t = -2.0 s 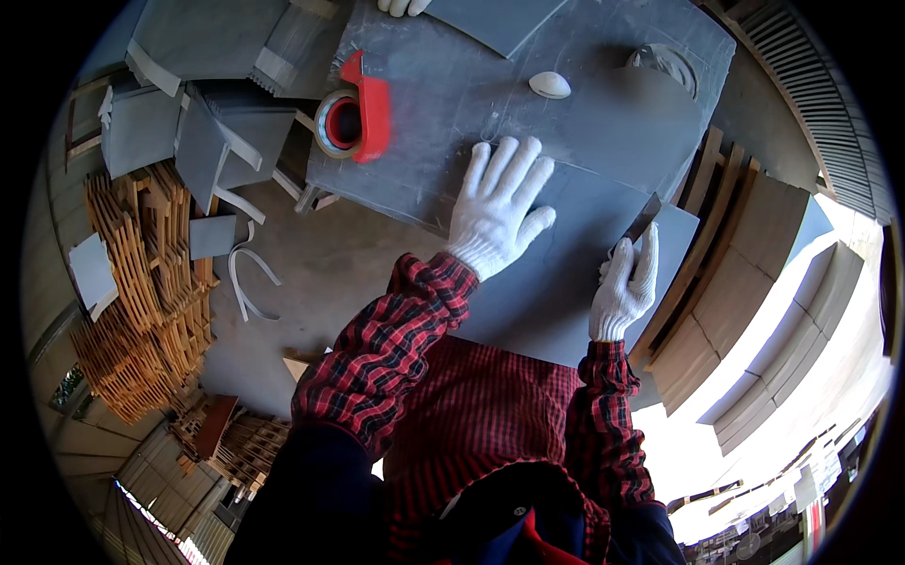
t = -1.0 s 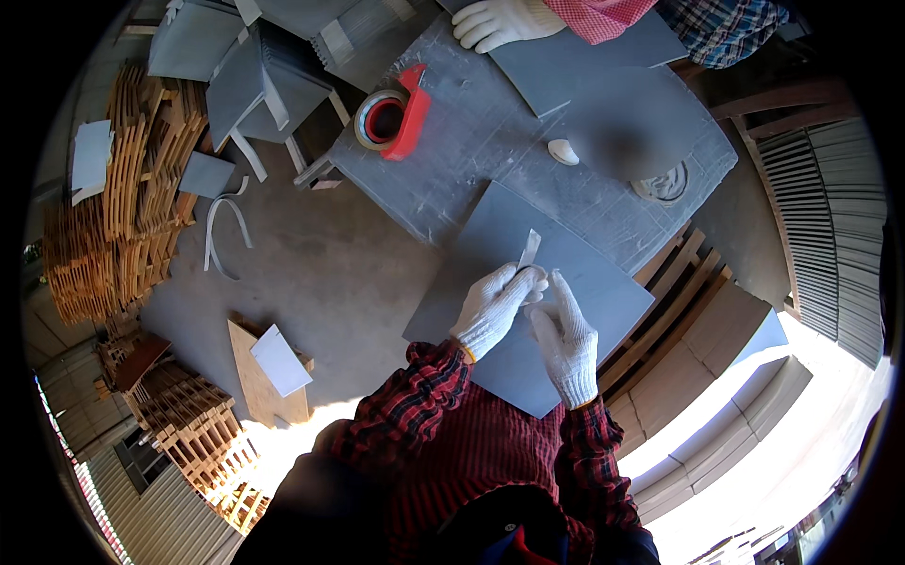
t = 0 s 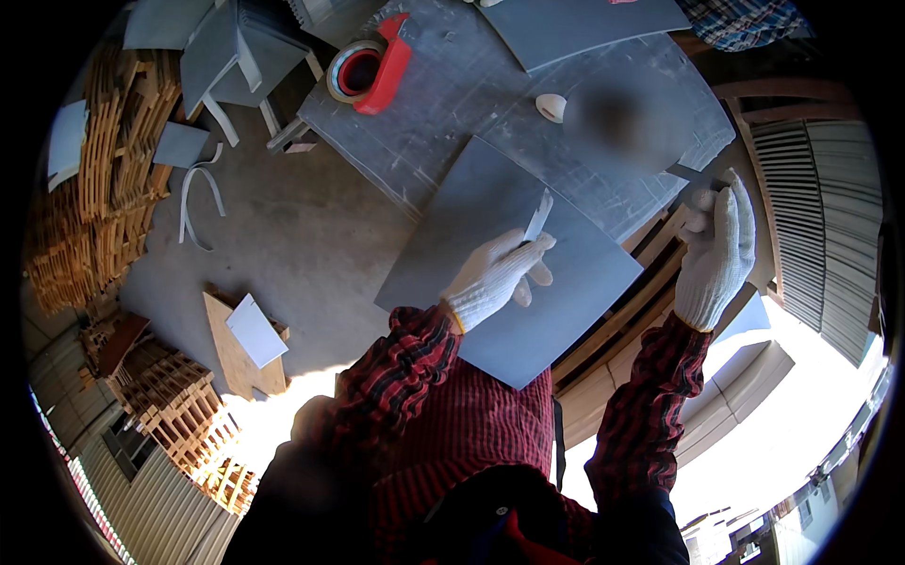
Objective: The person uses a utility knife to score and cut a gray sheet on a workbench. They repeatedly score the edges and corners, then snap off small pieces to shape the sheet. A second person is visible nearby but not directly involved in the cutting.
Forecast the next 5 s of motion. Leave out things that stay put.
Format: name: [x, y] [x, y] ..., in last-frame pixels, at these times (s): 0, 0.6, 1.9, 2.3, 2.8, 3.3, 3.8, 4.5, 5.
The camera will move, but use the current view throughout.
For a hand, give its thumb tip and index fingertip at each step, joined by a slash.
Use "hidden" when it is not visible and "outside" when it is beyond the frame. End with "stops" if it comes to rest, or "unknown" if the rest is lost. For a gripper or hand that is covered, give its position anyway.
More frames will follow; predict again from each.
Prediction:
flat metal blade: [540, 215] [589, 243] [571, 265] [567, 257] [560, 273] [575, 264] [566, 271] stops
metal blade for putty: [692, 177] [622, 228] [589, 247] [585, 245] [579, 261] [604, 248] [583, 250] [590, 247] [580, 256]
left hand: [545, 245]/[545, 253] [577, 264]/[581, 280] [565, 280]/[565, 303] [566, 270]/[568, 295] [555, 290]/[555, 281] [557, 288]/[562, 280] [554, 288]/[563, 268] [553, 296]/[554, 298] [551, 293]/[550, 303]
right hand: [725, 194]/[720, 173] [622, 268]/[626, 244] [589, 291]/[593, 269] [587, 280]/[591, 261] [585, 294]/[582, 287] [609, 280]/[598, 277] [584, 278]/[574, 278] [588, 277]/[577, 277] [577, 285]/[575, 282]

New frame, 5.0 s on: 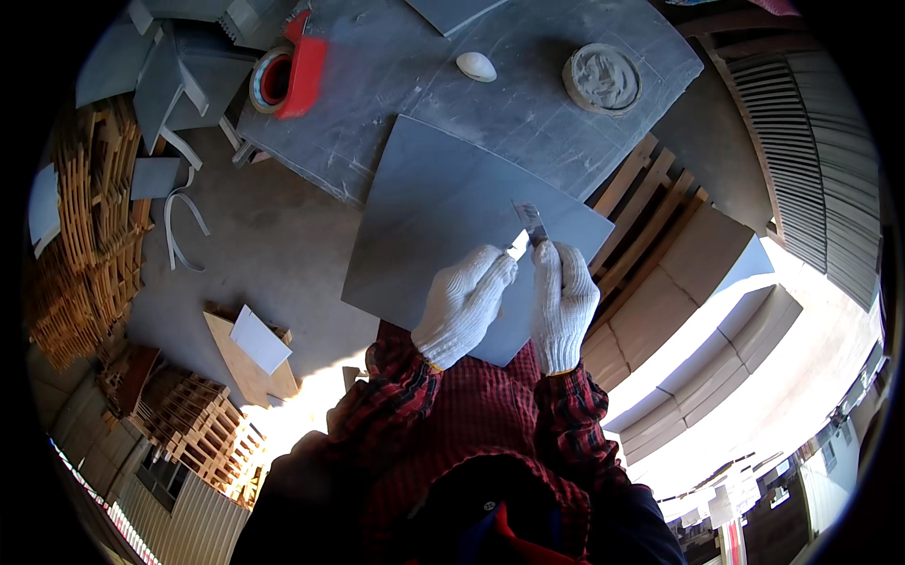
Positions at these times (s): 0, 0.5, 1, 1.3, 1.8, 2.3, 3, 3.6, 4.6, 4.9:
gray square sheet: [468, 234] [468, 234] [468, 234] [468, 234] [465, 245] [467, 245] [442, 231] stops
flat metal blade: [519, 244] [508, 220] [524, 231] [563, 265] [597, 284] [568, 278] [564, 221] [559, 208] [628, 202] [623, 141]
metal blade for putty: [532, 223] [649, 171] [608, 73] [627, 94] stops
left hand: [508, 267]/[511, 277] [491, 237]/[502, 260] [527, 259]/[529, 272] [548, 300]/[548, 290] [554, 287]/[553, 270] [563, 268]/[554, 256] [506, 259]/[526, 246] [506, 260]/[525, 246] [513, 261]/[524, 250] [512, 258]/[518, 248]
right hand: [538, 254]/[537, 251] [652, 210]/[646, 205] [611, 106]/[626, 72] [603, 268]/[611, 247] [592, 292]/[572, 288] [560, 290]/[542, 293] [565, 238]/[555, 247] [559, 222]/[549, 233] [621, 225]/[623, 208] [633, 170]/[639, 157]

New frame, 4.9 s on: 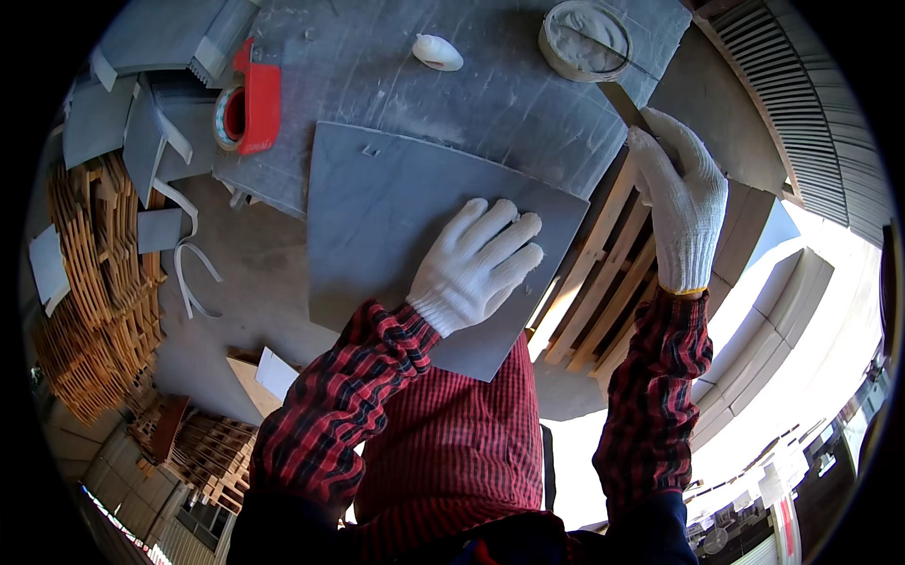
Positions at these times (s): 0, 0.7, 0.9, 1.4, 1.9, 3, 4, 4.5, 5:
flat metal blade: [624, 106] [629, 115] [598, 176] [581, 190] [581, 192] [583, 190] [570, 191] [588, 196] [586, 45]
right hand: [643, 137]/[645, 122] [658, 140]/[646, 130] [623, 191]/[615, 180] [610, 206]/[602, 191] [610, 207]/[602, 189] [611, 203]/[607, 184] [606, 197]/[597, 182] [624, 200]/[617, 186] [615, 58]/[617, 46]

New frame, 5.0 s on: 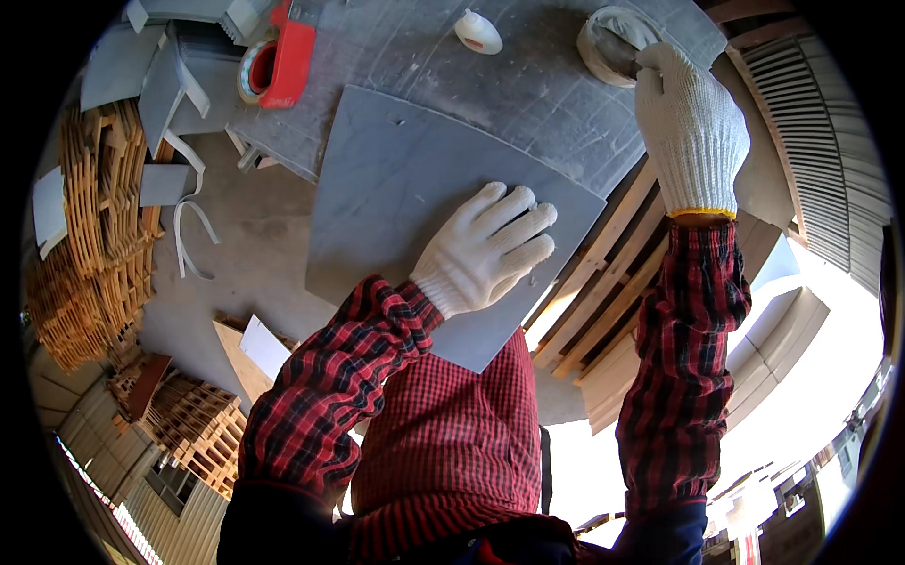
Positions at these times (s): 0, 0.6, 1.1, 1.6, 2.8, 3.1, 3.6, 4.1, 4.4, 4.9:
flat metal blade: [622, 52] [641, 82] [641, 82] [641, 82] [641, 82] [641, 82] [641, 82] [641, 82] [641, 82] [625, 71]
small white glue bottle: [478, 32] [478, 32] [588, 107] [608, 237] [604, 224] [604, 224] [622, 168] [449, 35] [442, 40] [442, 40]
left hand: [529, 261]/[539, 246] [534, 267]/[543, 241] [528, 262]/[537, 241] [523, 264]/[543, 243] [520, 263]/[536, 245] [518, 263]/[536, 245] [521, 259]/[531, 240] [521, 259]/[531, 238] [516, 260]/[525, 239] [511, 262]/[524, 242]
right hand: [649, 68]/[651, 58] [503, 98]/[539, 48] [580, 133]/[589, 110] [611, 252]/[614, 239] [608, 240]/[611, 226] [607, 240]/[611, 224] [611, 185]/[621, 163] [433, 44]/[447, 30] [529, 100]/[560, 60] [645, 76]/[656, 66]

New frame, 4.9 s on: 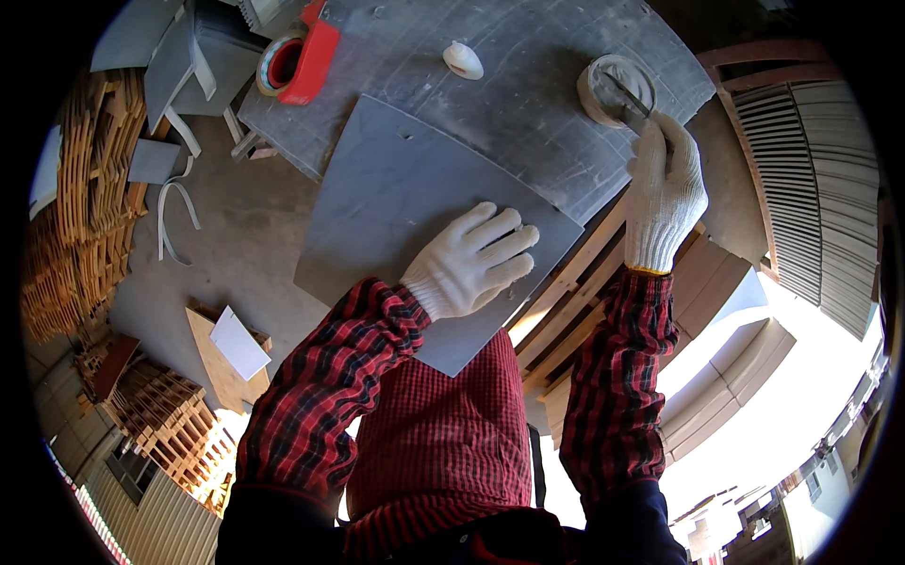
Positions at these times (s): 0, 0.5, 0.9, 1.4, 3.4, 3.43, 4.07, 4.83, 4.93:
gray square sheet: [427, 229] [427, 229] [427, 229] [427, 229] [457, 249] stops
flat metal blade: [635, 121] [637, 126] [636, 171] [591, 225] [602, 225] [600, 223] [609, 223] [636, 261] [638, 274]
left hand: [507, 277]/[522, 260] [505, 279]/[522, 261] [508, 277]/[523, 262] [507, 280]/[525, 262] [545, 240]/[586, 186] [545, 240]/[586, 186] [551, 235]/[583, 181] [543, 256]/[580, 228] [533, 265]/[570, 242]
right hand: [650, 127]/[661, 118] [673, 143]/[664, 138] [676, 197]/[658, 183] [624, 239]/[616, 228] [633, 229]/[624, 224] [631, 228]/[622, 223] [640, 235]/[628, 229] [652, 290]/[656, 276] [652, 301]/[657, 287]

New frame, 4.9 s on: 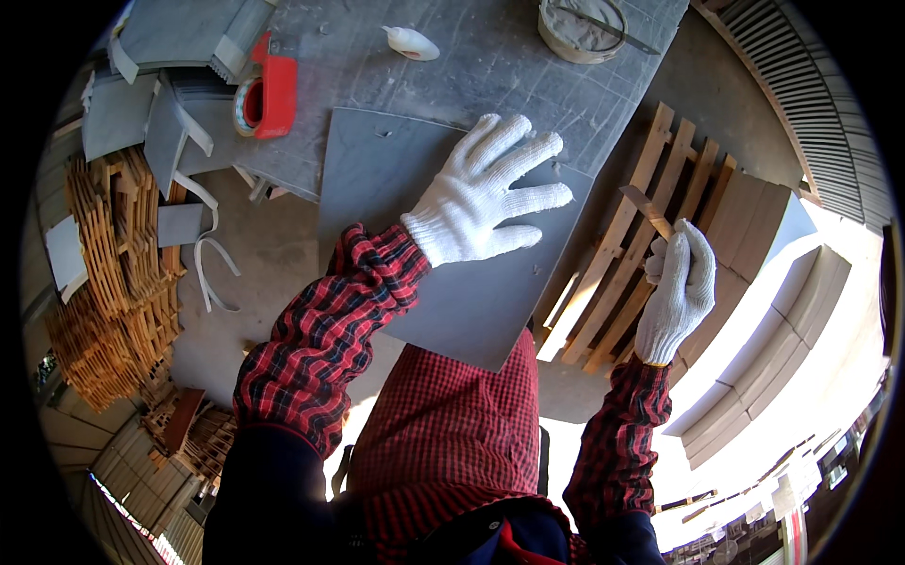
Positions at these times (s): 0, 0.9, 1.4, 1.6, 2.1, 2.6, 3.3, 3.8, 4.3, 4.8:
flat metal blade: [648, 210] [649, 218] [583, 206] [601, 212] [578, 191] [576, 185] [575, 184] stops
left hand: [531, 229]/[561, 193] [561, 224]/[580, 166] [525, 172]/[528, 112] [527, 174]/[528, 113] [529, 172]/[532, 114] [532, 174]/[535, 117] [535, 175]/[540, 119] unknown
right hand: [677, 240]/[679, 223] [678, 246]/[677, 232] [592, 238]/[595, 242] [592, 240]/[593, 245] [565, 221]/[594, 193] [561, 211]/[594, 185] stops

